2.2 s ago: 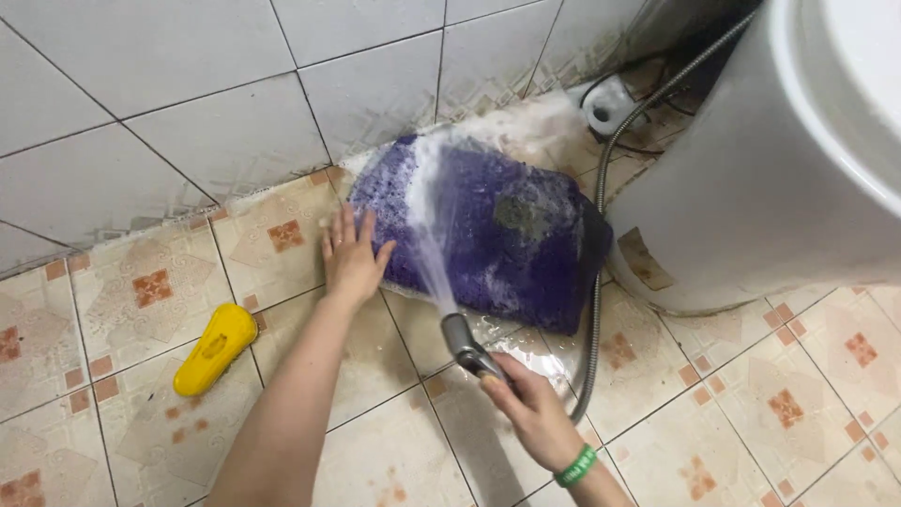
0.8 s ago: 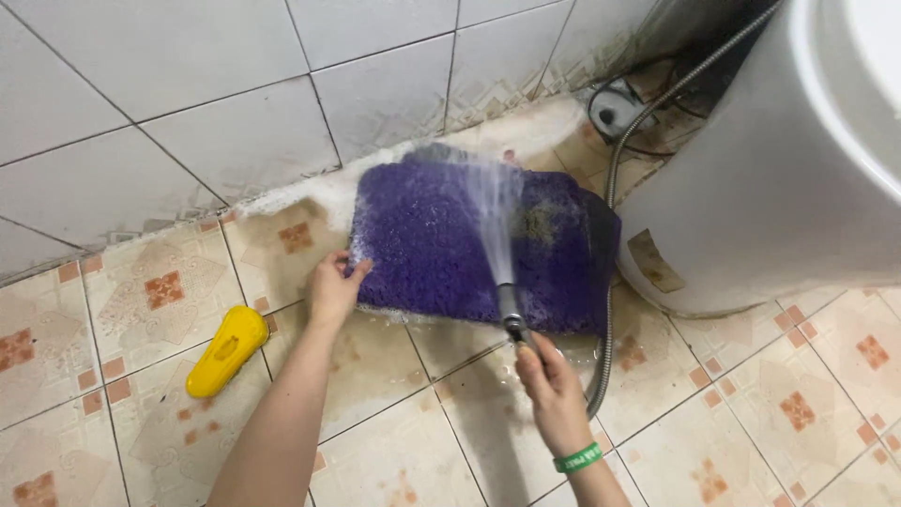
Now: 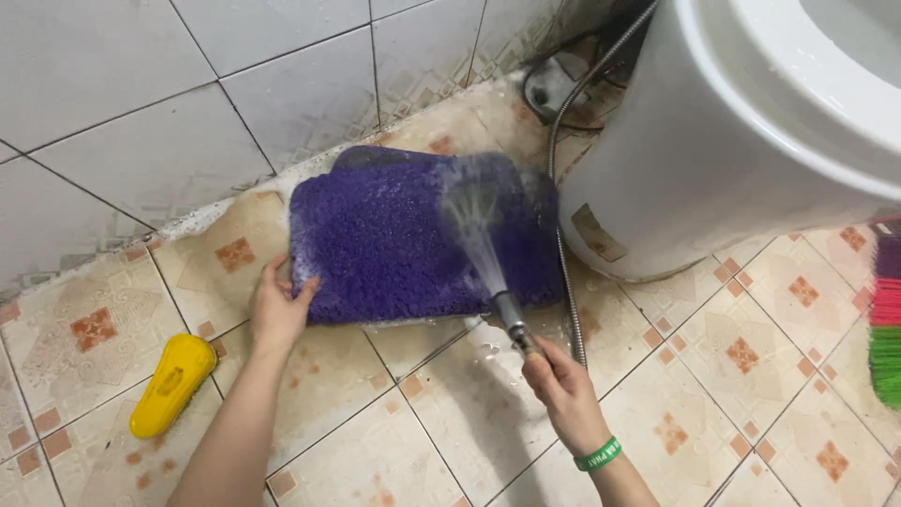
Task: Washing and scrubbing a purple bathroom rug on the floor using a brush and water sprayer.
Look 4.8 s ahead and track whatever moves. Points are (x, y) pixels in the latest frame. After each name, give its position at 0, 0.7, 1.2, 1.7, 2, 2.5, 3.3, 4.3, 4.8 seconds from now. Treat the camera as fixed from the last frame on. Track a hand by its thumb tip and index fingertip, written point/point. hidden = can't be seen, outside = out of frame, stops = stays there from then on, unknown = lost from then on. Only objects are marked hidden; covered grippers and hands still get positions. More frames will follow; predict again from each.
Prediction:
purple shaggy bathroom rug: (425, 237) (388, 270) (387, 269) (387, 265) (393, 266) (394, 267) (383, 271) (393, 267) (388, 258)
chrome handheld water sprayer with hose: (515, 325) (461, 314) (482, 291) (526, 280) (529, 277) (525, 271) (539, 288) (532, 297) (541, 308)
left hand: (317, 285)/(285, 264) (380, 311)/(349, 270) (402, 294)/(362, 252) (429, 281)/(396, 235) (464, 232)/(425, 183) (431, 190)/(386, 163) (443, 236)/(431, 195) (449, 208)/(430, 186) (463, 228)/(430, 205)
right hand: (537, 356)/(523, 348) (482, 349)/(466, 339) (483, 331)/(473, 332) (530, 310)/(517, 326) (537, 305)/(520, 321) (539, 295)/(512, 304) (553, 314)/(525, 322) (545, 319)/(516, 321) (552, 332)/(525, 334)

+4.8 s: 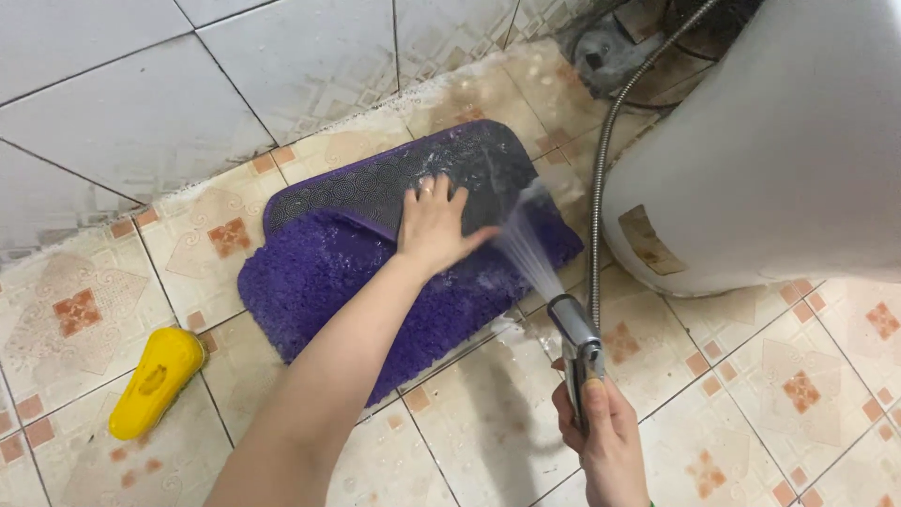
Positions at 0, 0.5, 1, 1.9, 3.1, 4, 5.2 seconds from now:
purple shaggy bathroom rug: (405, 256) (408, 257) (417, 252) (412, 264) (415, 269) (430, 270) (359, 222)
chrome handheld water sprayer with hose: (580, 342) (570, 342) (526, 358) (446, 465) (490, 403) (676, 393) (408, 456)
left hand: (495, 230)/(459, 198) (491, 200)/(456, 201) (409, 223)/(400, 183) (264, 387)/(267, 359) (290, 357)/(294, 357) (360, 284)/(375, 265) (316, 283)/(314, 285)
right hand: (591, 378)/(557, 367) (581, 376)/(545, 367) (549, 392)/(512, 388) (469, 504)/outside (503, 454)/(473, 446) (693, 446)/(635, 426) (439, 483)/(438, 436)

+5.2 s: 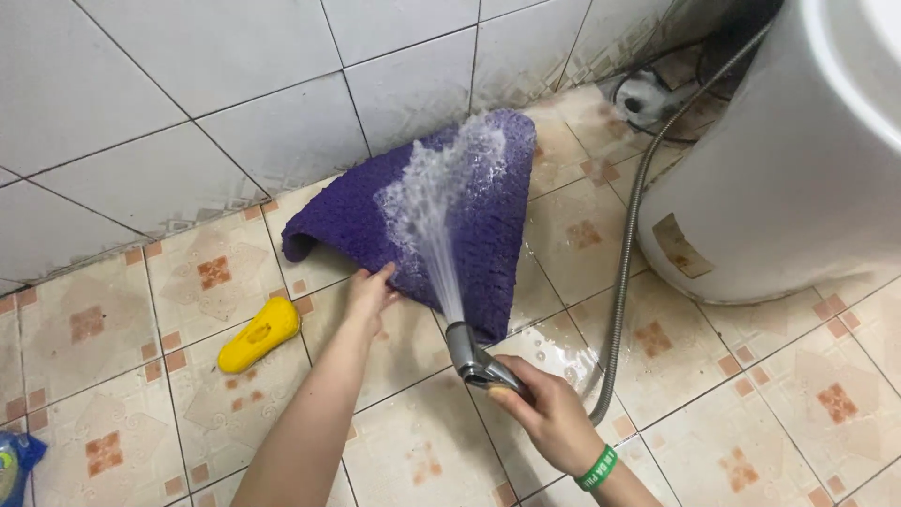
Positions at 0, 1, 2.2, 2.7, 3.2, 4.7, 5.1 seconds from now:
chrome handheld water sprayer with hose: (476, 366) (568, 291) (522, 317) (529, 308) (508, 331) (535, 261) (522, 275)
left hand: (393, 265)/(389, 268) (429, 278)/(420, 270) (427, 266)/(450, 265) (409, 264)/(444, 260) (411, 262)/(446, 261) (377, 232)/(377, 231) (390, 240)/(383, 237)
right hand: (500, 384)/(498, 357) (588, 316)/(573, 334) (544, 340)/(534, 360) (541, 335)/(535, 361) (527, 352)/(520, 376) (544, 292)/(518, 302) (531, 313)/(524, 335)

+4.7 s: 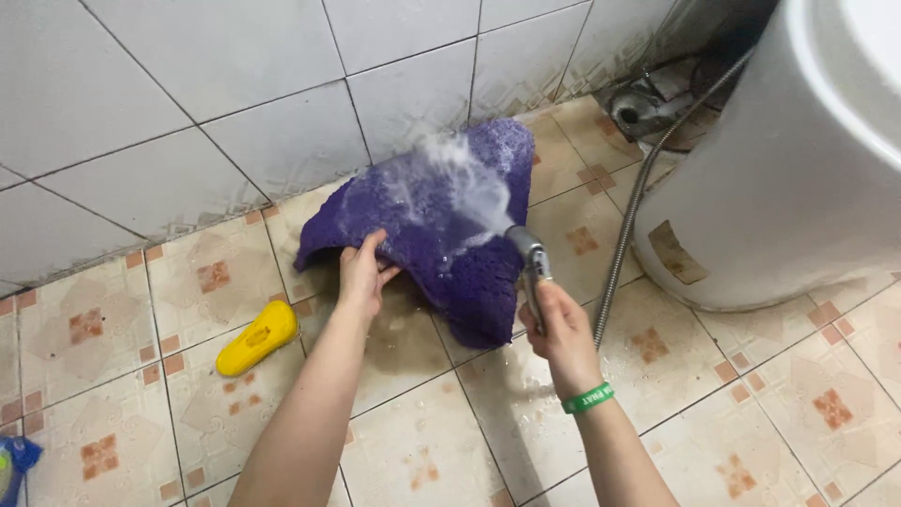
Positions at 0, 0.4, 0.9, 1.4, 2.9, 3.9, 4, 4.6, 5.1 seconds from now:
purple shaggy bathroom rug: (434, 223) (430, 220) (430, 220) (428, 220) (425, 170) (428, 144) (433, 157) (445, 199) (441, 200)
chrome handheld water sprayer with hose: (532, 258) (520, 272) (541, 271) (561, 294) (604, 338) (723, 327) (755, 335) (578, 381) (549, 368)
left hand: (380, 233)/(379, 232) (392, 240)/(386, 238) (411, 254)/(412, 253) (437, 275)/(427, 271) (422, 190)/(413, 178) (485, 107)/(491, 96) (481, 121)/(487, 106) (433, 250)/(453, 248) (422, 244)/(452, 242)
right hand: (541, 288)/(516, 298) (529, 309)/(523, 332) (552, 304)/(534, 310) (579, 328)/(561, 339) (630, 363)/(591, 372) (732, 368)/(678, 363) (770, 376)/(703, 362) (606, 414)/(582, 402) (570, 404)/(554, 392)

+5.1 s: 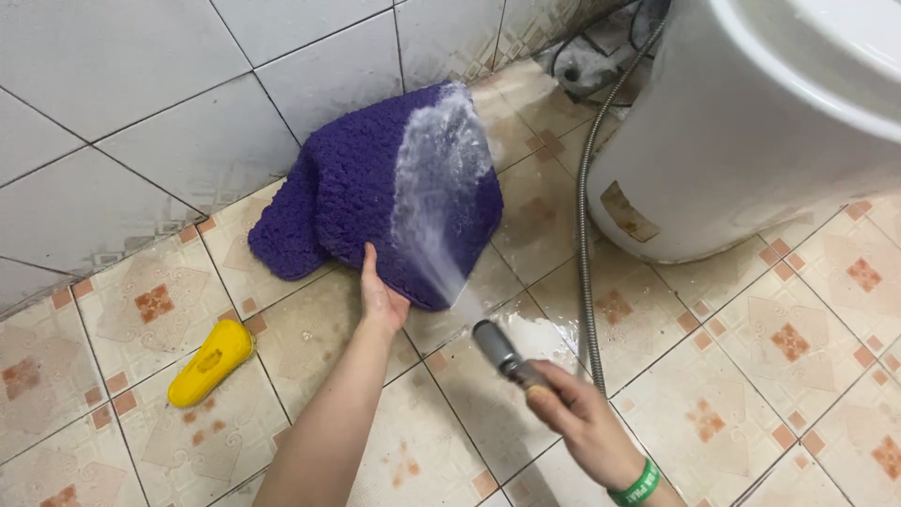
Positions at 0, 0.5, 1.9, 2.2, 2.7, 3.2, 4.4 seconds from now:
purple shaggy bathroom rug: (383, 194) (384, 193) (386, 181) (388, 179) (405, 198) (407, 199) (398, 202)
chrome handheld water sprayer with hose: (507, 359) (555, 338) (526, 347) (532, 332) (550, 341) (582, 300) (506, 314)
left hand: (368, 244)/(402, 236) (390, 249)/(407, 241) (437, 268)/(428, 264) (425, 260)/(421, 276) (428, 286)/(425, 281) (443, 290)/(436, 280) (413, 234)/(419, 225)
right hand: (531, 395)/(516, 383) (570, 375)/(551, 375) (549, 380)/(535, 360) (550, 371)/(535, 349) (576, 374)/(564, 351) (588, 342)/(576, 325) (519, 350)/(502, 346)

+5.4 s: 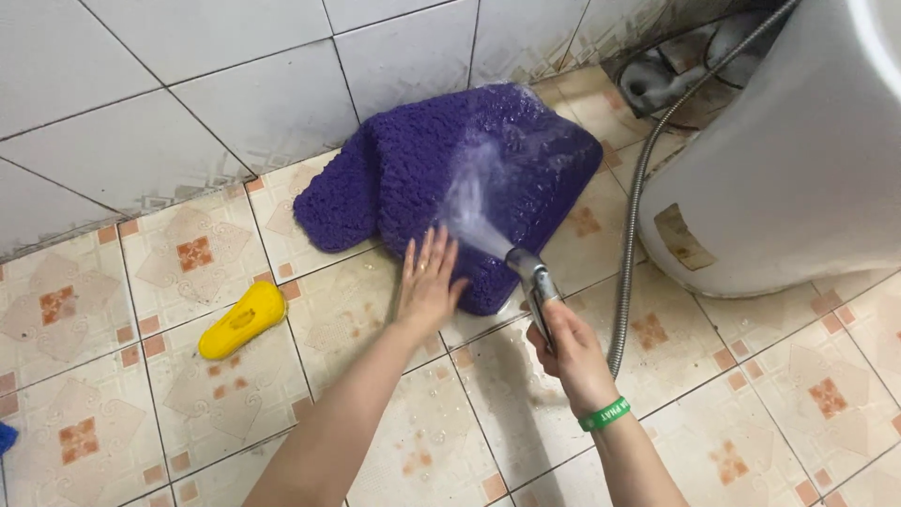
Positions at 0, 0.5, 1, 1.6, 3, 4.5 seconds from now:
purple shaggy bathroom rug: (450, 190) (447, 189) (449, 190) (476, 179) (481, 192) (483, 196)
chrome handheld water sprayer with hose: (536, 282) (514, 286) (564, 247) (678, 278) (583, 353) (546, 248)
left hand: (469, 279)/(454, 238) (392, 238)/(374, 229) (434, 235)/(427, 237) (531, 232)/(547, 239) (490, 266)/(493, 251) (496, 229)/(494, 216)
right hand: (546, 306)/(526, 326) (536, 309)/(506, 321) (577, 278)/(555, 289) (694, 315)/(653, 323) (582, 389)/(582, 374) (567, 270)/(552, 285)

